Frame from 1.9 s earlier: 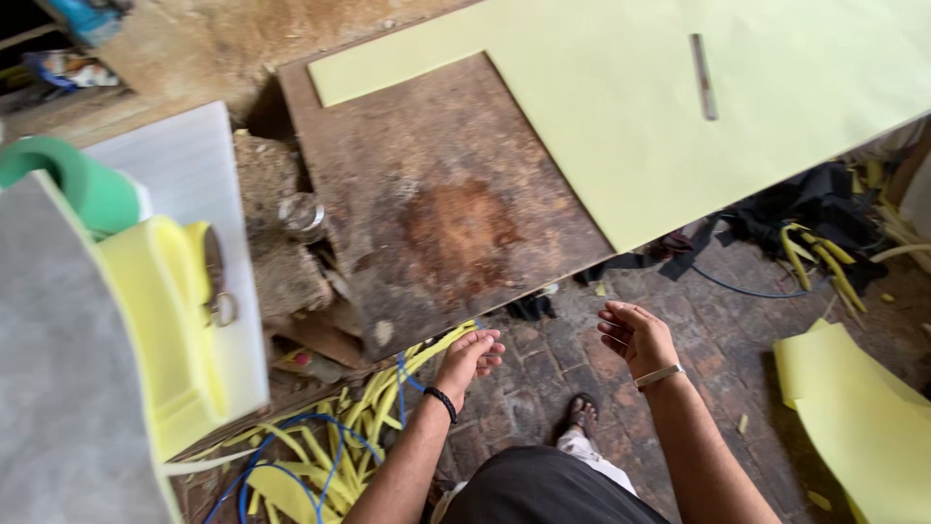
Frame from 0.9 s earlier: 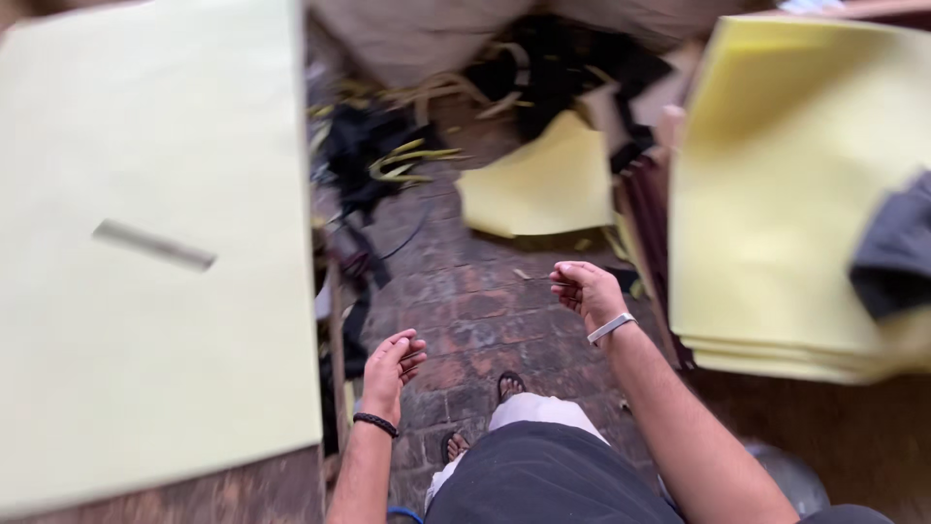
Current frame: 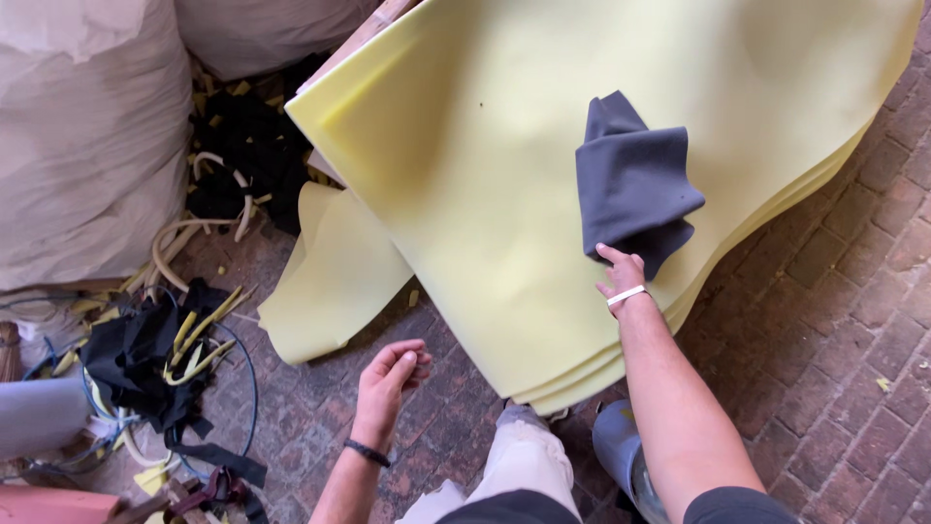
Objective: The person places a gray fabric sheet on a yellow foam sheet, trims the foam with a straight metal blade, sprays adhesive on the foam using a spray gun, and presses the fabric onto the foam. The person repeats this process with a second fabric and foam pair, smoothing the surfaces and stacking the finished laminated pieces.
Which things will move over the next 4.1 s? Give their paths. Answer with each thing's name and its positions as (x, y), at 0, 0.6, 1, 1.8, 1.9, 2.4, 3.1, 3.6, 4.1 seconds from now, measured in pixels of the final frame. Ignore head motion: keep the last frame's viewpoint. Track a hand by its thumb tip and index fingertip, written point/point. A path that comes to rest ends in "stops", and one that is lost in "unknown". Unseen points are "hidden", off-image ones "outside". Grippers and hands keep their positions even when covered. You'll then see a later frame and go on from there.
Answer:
bundle of dark gray fabric: (634, 186) (590, 192) (481, 302) (462, 272) (469, 265) (480, 252) (513, 261) (465, 288) (528, 238)
left hand: (408, 356)/(417, 346) (413, 352)/(421, 342) (456, 309)/(467, 265) (466, 314)/(501, 275) (473, 309)/(504, 262) (494, 278)/(497, 225) (508, 272)/(499, 235) (491, 261)/(498, 230) (393, 214)/(390, 192)
right hand: (599, 248)/(628, 253) (572, 219)/(569, 204) (534, 262)/(530, 241) (505, 293)/(518, 260) (506, 282)/(517, 251) (535, 250)/(526, 242) (572, 262)/(556, 240) (522, 270)/(533, 243) (627, 204)/(632, 203)

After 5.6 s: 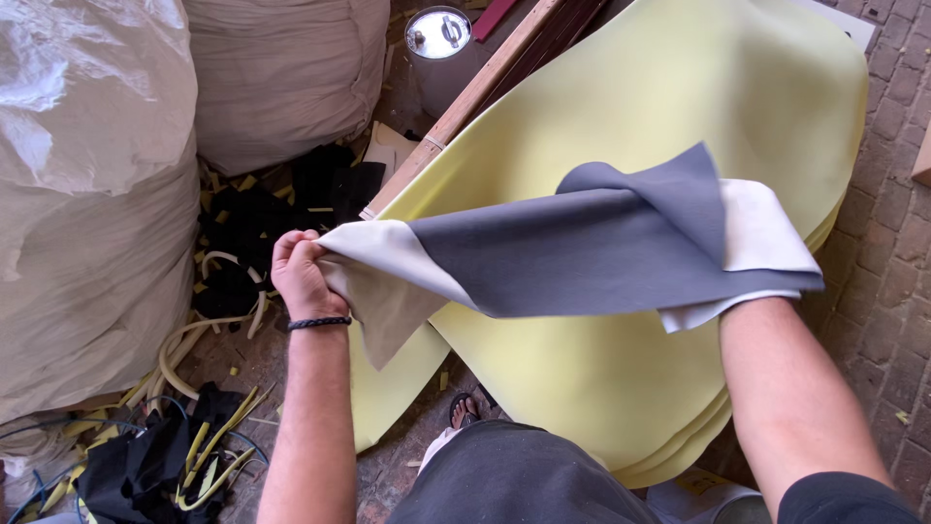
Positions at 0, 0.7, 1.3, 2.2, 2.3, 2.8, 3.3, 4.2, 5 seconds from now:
gray fabric sheet with pale face: (502, 265) (417, 296) (392, 330) outside outside outside outside outside outside
bundle of dark gray fabric: (720, 240) (522, 251) (560, 233) (488, 343) (488, 343) hidden hidden hidden hidden
left hand: (318, 244)/(300, 231) (329, 281)/(319, 252) (276, 342)/(256, 322) outside outside outside outside outside outside
right hand: (747, 218)/(737, 213) (519, 294)/(524, 292) (614, 191)/(609, 190) (318, 478)/(326, 458) (291, 445)/(300, 439) outside outside outside outside

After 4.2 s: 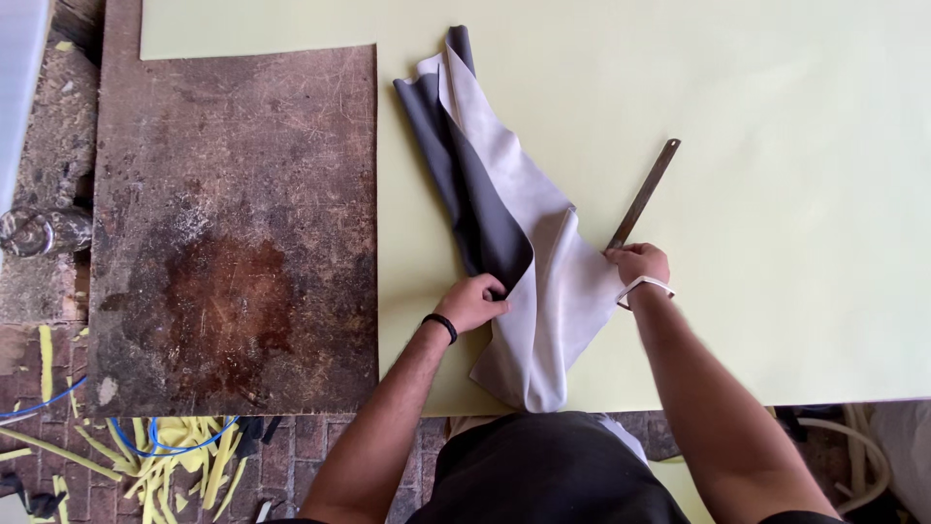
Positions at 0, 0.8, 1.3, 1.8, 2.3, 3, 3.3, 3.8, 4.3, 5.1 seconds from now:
gray fabric sheet with pale face: (516, 240) (491, 269) (485, 273) (659, 218) (508, 234) (508, 241) (511, 247) (506, 248) (505, 233) (500, 221)
straight metal blade: (643, 196) (665, 163) stops
left hand: (508, 308)/(498, 295) (463, 351)/(451, 345) (429, 340)/(431, 330) (368, 230)/(377, 218) (399, 312)/(393, 322) (398, 322)/(388, 340) (399, 326)/(385, 339) (399, 327)/(387, 331) (395, 329)/(382, 334) (397, 211)/(375, 197)
right hand: (611, 253)/(619, 256) (558, 309)/(581, 268) (575, 307)/(588, 289) (908, 243)/(903, 212) (625, 326)/(624, 323) (628, 313)/(628, 319) (629, 322)/(635, 332) (636, 324)/(637, 324) (619, 334)/(634, 331) (602, 234)/(623, 220)

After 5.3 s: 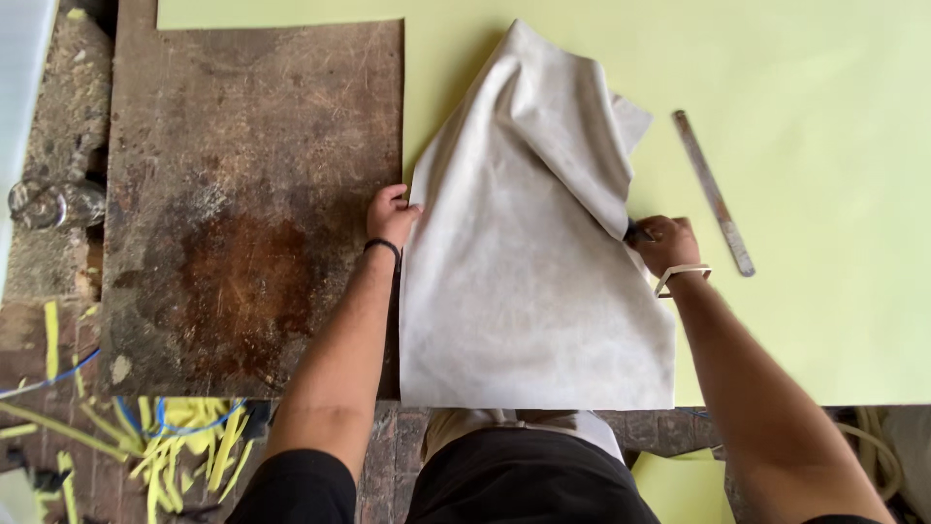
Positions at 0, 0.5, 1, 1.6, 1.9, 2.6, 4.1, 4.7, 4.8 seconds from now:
gray fabric sheet with pale face: (531, 240) (537, 243) (541, 223) (545, 242) (533, 250) (533, 246) (548, 196) stops
left hand: (419, 205)/(404, 185) (414, 213)/(400, 199) (560, 282)/(556, 235) (522, 269)/(508, 226) (484, 252)/(465, 210) (541, 170)/(576, 141) (425, 21)/(420, 4) (465, 80)/(458, 36) (521, 162)/(522, 117)
right hand: (634, 238)/(647, 220) (661, 208)/(670, 216) (668, 303)/(681, 312) (660, 329)/(701, 310) (660, 169)/(680, 165) (595, 176)/(578, 168) (664, 28)/(669, 26) (660, 33)/(668, 34) (663, 32)/(672, 33)

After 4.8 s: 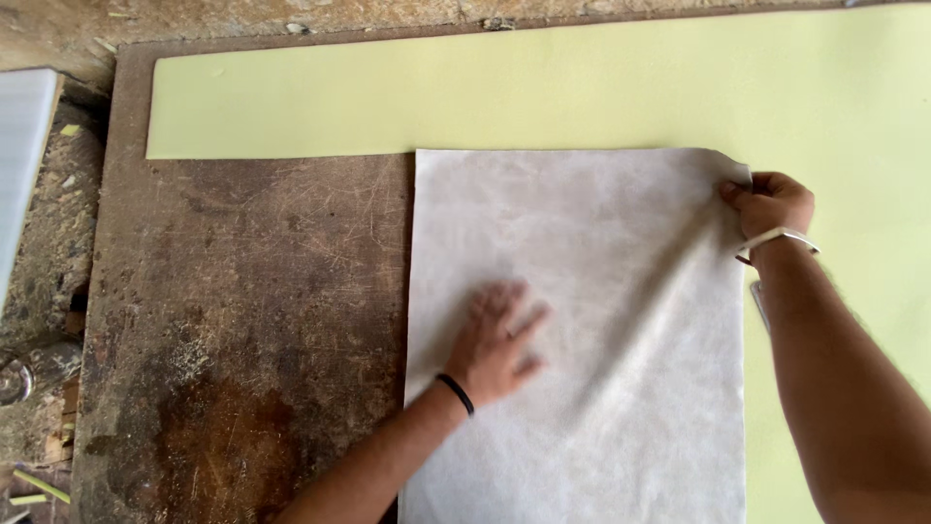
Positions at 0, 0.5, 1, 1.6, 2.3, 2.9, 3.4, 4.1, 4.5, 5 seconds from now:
gray fabric sheet with pale face: (576, 349) (561, 350) (565, 363) (568, 393) (588, 322) stops
straight metal blade: (761, 309) (761, 309) (761, 309) (761, 309) (761, 309) (776, 382) (579, 177) (484, 142) (493, 144) (574, 147)
left hand: (541, 359)/(542, 302) (611, 219)/(605, 162) (613, 212)/(604, 152) outside outside (521, 371)/(497, 316) (481, 208)/(441, 165) (480, 203)/(430, 164) (477, 203)/(429, 162) (470, 202)/(424, 161)
right hand: (722, 185)/(734, 184) (704, 248)/(761, 222) (721, 344)/(752, 331) outside outside (797, 501)/(812, 474) (671, 235)/(664, 231) (571, 134)/(557, 130) (592, 142)/(570, 141) (701, 148)/(669, 141)

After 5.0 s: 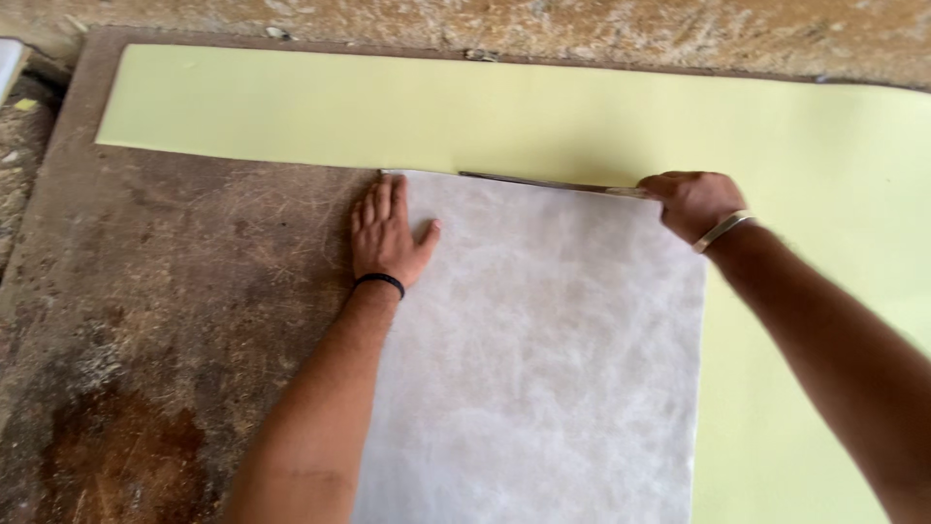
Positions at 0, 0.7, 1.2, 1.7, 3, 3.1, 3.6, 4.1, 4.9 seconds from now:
gray fabric sheet with pale face: (531, 364) (531, 364) (531, 364) (531, 364) (531, 364) (531, 364) (531, 364) (512, 474) outside
straight metal blade: (556, 183) (817, 211) (747, 295) (720, 286) outside outside outside outside outside
left hand: (436, 220)/(395, 174) (484, 211)/(435, 169) (711, 259)/(714, 209) (705, 257)/(714, 209) outside outside outside outside outside
right hand: (674, 196)/(644, 187) outside (734, 387)/(750, 359) (709, 373)/(723, 344) outside outside outside outside outside

